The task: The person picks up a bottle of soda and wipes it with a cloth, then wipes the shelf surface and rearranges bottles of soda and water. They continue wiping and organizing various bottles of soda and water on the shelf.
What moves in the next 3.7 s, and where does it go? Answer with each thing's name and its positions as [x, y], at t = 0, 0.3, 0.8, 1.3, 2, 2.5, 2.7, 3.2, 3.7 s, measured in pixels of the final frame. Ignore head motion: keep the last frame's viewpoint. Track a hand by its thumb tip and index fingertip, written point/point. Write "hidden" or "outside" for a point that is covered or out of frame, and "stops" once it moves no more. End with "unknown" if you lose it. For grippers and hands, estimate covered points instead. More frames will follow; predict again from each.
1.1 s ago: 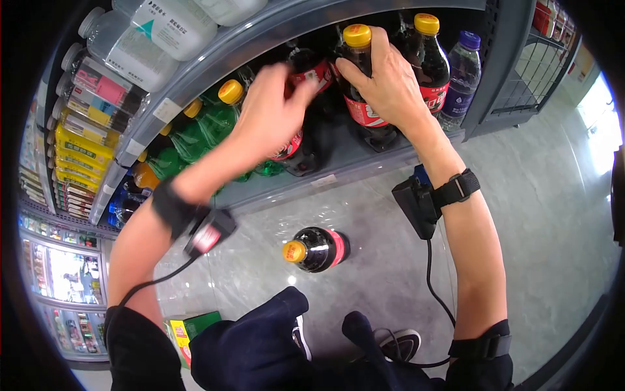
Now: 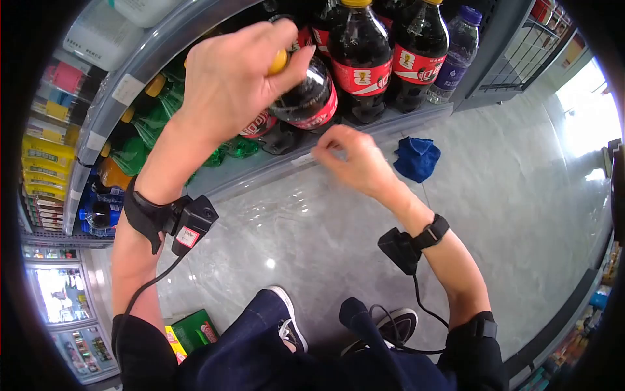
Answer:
cola bottle with yellow cap and red label: [305, 95] [303, 77] [298, 76] [299, 54] stops
blue cloth: [417, 158] [417, 158] [412, 153] [403, 176] [373, 27] [415, 159] [475, 110] [423, 96] [369, 226]
left hand: [306, 55]/[283, 50] [300, 22]/[292, 1] [296, 22]/[272, 14] [347, 100]/[356, 37] [367, 14]/[359, 3] [380, 64]/[370, 3] [453, 39]/outside [436, 1]/[443, 2] [349, 221]/[344, 185]
right hand: [318, 154]/[324, 142] [378, 159]/[383, 150] [404, 173]/[405, 152] [424, 168]/[420, 157] [344, 82]/[347, 42] [420, 153]/[420, 140] [484, 126]/[482, 100] [392, 124]/[396, 103] [388, 196]/[366, 201]

